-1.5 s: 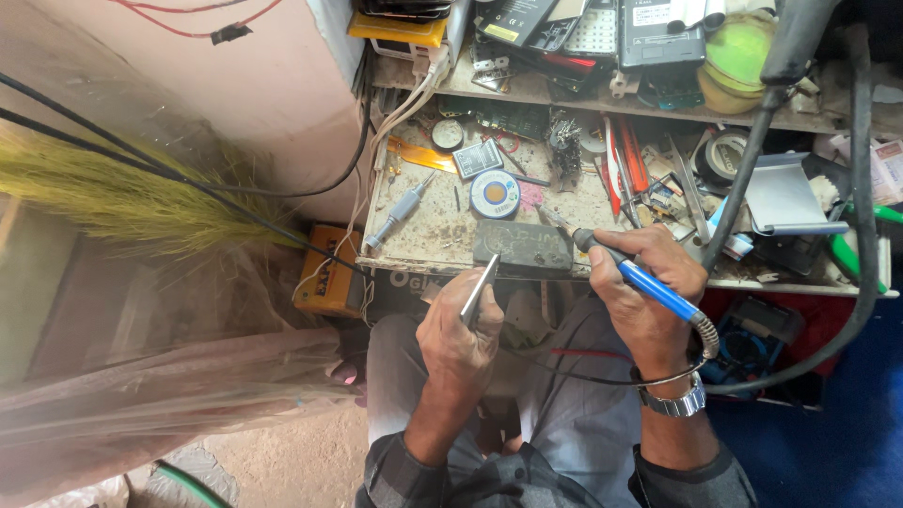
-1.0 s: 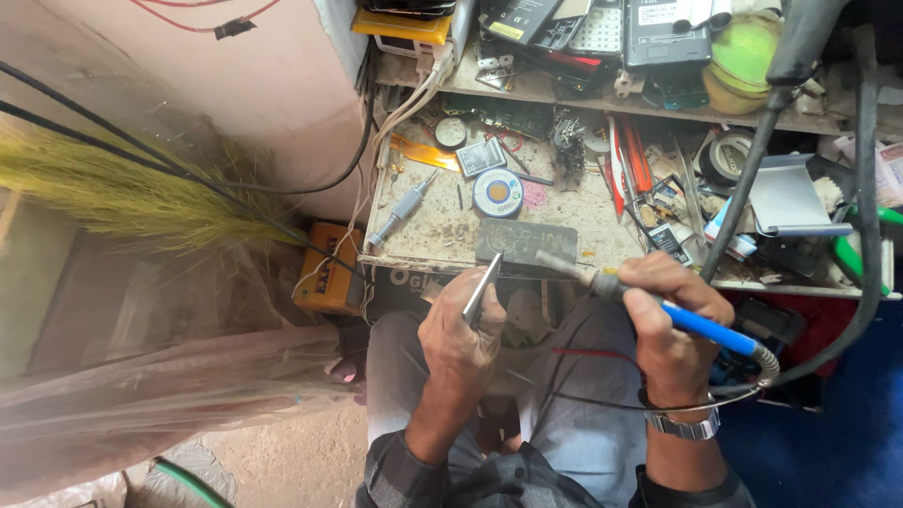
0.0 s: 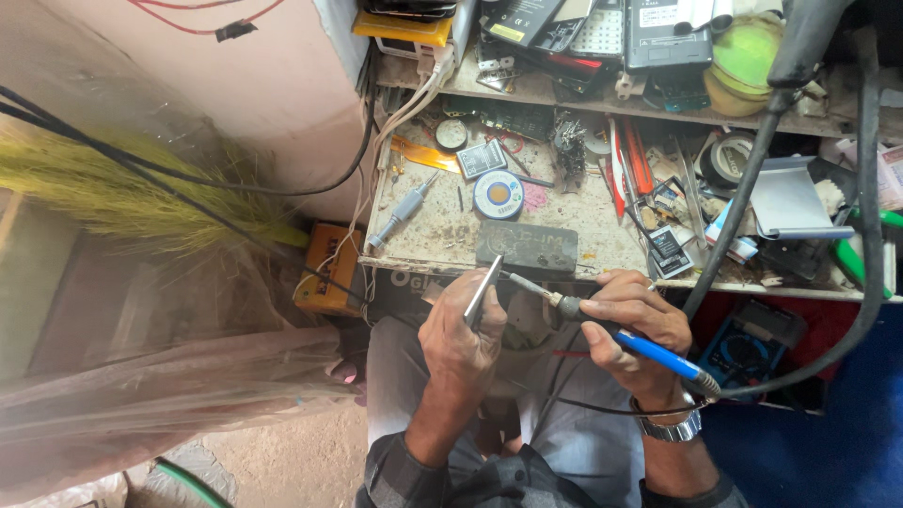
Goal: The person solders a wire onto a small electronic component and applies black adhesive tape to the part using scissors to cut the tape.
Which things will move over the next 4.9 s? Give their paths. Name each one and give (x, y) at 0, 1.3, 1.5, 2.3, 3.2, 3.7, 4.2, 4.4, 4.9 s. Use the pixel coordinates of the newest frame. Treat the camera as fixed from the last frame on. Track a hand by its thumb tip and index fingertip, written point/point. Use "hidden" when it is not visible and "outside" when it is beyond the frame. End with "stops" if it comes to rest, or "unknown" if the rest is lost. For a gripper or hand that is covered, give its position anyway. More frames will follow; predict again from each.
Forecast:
blue-handled soldering iron: (618, 333) (621, 333) (621, 333) (621, 330) (635, 330) stops
right hand: (584, 322)/(588, 304) (589, 323)/(592, 305) (589, 322)/(593, 304) (589, 321)/(594, 303) (606, 323)/(610, 305) stops

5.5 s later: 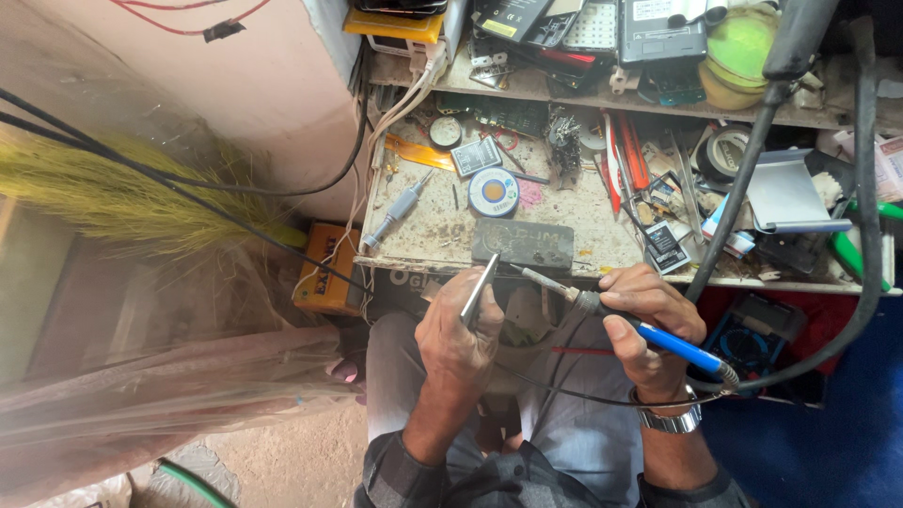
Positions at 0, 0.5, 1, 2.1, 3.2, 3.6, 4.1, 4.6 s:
blue-handled soldering iron: (636, 326) (639, 326) (662, 314) (585, 329) (588, 316) (584, 323) (612, 273) (577, 236)
flat silver phone battery: (478, 289) (478, 290) (451, 300) (498, 333) (508, 346) (500, 331) stops
left hand: (491, 288)/(475, 277) (491, 290)/(475, 278) (462, 296)/(449, 282) (486, 348)/(466, 305) (491, 336)/(486, 306) (495, 347)/(491, 327) (488, 347)/(484, 331) (483, 352)/(480, 332)
right hand: (606, 318)/(609, 300) (608, 318)/(611, 300) (647, 323)/(635, 283) (537, 337)/(568, 311) (541, 333)/(568, 299) (545, 337)/(567, 309) (563, 284)/(599, 254) (546, 266)/(559, 218)

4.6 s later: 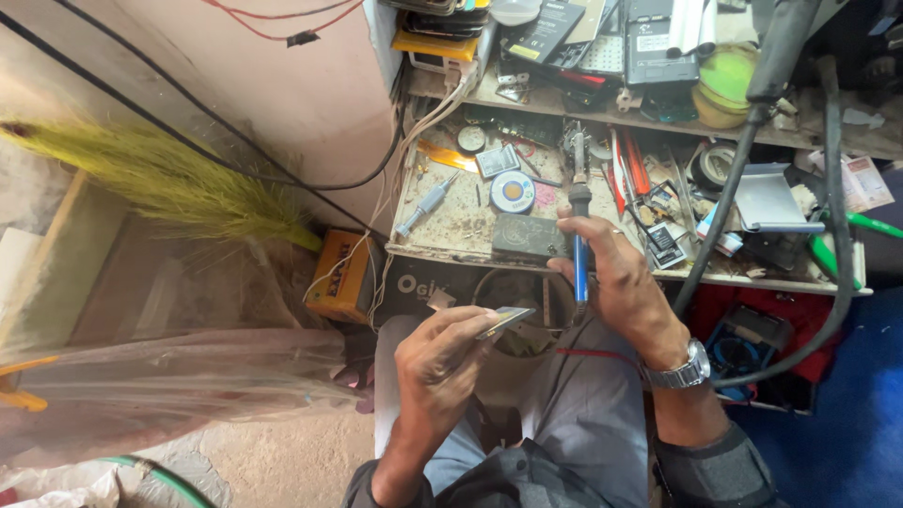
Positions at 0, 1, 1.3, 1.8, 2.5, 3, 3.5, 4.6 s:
blue-handled soldering iron: (580, 237) (652, 252) (647, 265) (575, 354) (577, 332) (630, 288) (567, 321) (514, 260)
flat silver phone battery: (504, 320) (468, 321) (477, 320) (510, 327) (510, 314) (404, 356) (397, 352) (343, 377)
dark grey rectangular block: (533, 237) (607, 227) stops
left hand: (492, 338)/(491, 317) (465, 331)/(456, 313) (472, 332)/(470, 315) (497, 329)/(496, 281) (490, 328)/(490, 312) (386, 360)/(392, 342) (382, 363)/(388, 341) (338, 378)/(341, 357)
right hand: (551, 265)/(565, 219) (613, 261)/(645, 232) (607, 260)/(638, 242) (527, 347)/(562, 344) (535, 324)/(567, 314) (603, 281)/(623, 250) (548, 316)/(558, 294) (491, 259)/(485, 221)

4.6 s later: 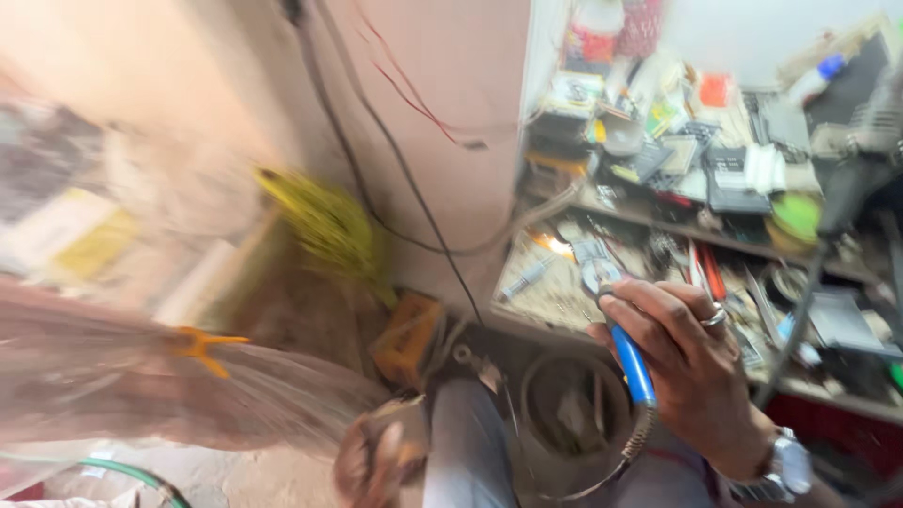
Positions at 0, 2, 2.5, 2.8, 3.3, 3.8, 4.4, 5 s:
flat silver phone battery: (402, 428) hidden hidden hidden (438, 380) (542, 398) (538, 389) (532, 383)

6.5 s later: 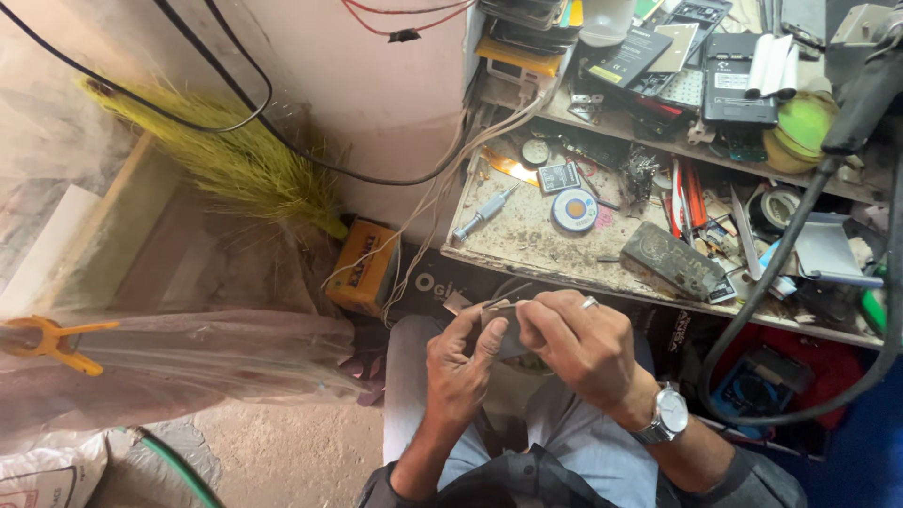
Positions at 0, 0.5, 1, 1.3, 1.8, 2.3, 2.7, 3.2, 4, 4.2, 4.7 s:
flat silver phone battery: (494, 313) (507, 321) (505, 323) (508, 328) (525, 339) (528, 347) (529, 360) stops
left hand: (503, 325)/(503, 305) (510, 335)/(509, 312) (508, 333)/(508, 316) (505, 335)/(507, 321) (518, 352)/(519, 332) (525, 358)/(525, 343) (534, 370)/(531, 355) stops
right hand: (525, 314)/(528, 301) (531, 339)/(531, 318) (530, 344)/(527, 319) (529, 346)/(541, 316) (534, 352)/(531, 347) (544, 373)/(556, 318) (551, 378)/(546, 355) (561, 376)/(551, 361) (561, 379)/(553, 360) (561, 382)/(555, 363) (567, 375)/(553, 362)

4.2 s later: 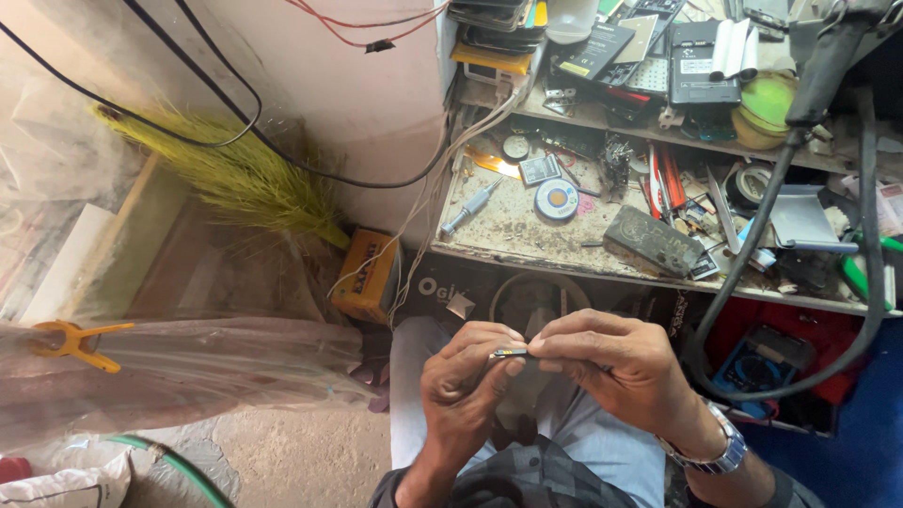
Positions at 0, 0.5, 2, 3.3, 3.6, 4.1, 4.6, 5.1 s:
flat silver phone battery: (518, 353) (518, 354) (523, 367) (535, 367) (530, 388) (538, 375) (533, 442) (545, 503)
left hand: (523, 365)/(521, 350) (524, 365)/(522, 348) (531, 379)/(524, 356) (516, 377)/(509, 358) (519, 382)/(509, 355) (524, 376)/(518, 363) (525, 457)/(513, 429) outside/(529, 504)
right hand: (548, 367)/(539, 349) (555, 361)/(538, 348) (561, 381)/(533, 363) (549, 385)/(545, 368) (547, 383)/(545, 374) (544, 390)/(542, 364) (560, 461)/(553, 438) outside/(565, 501)

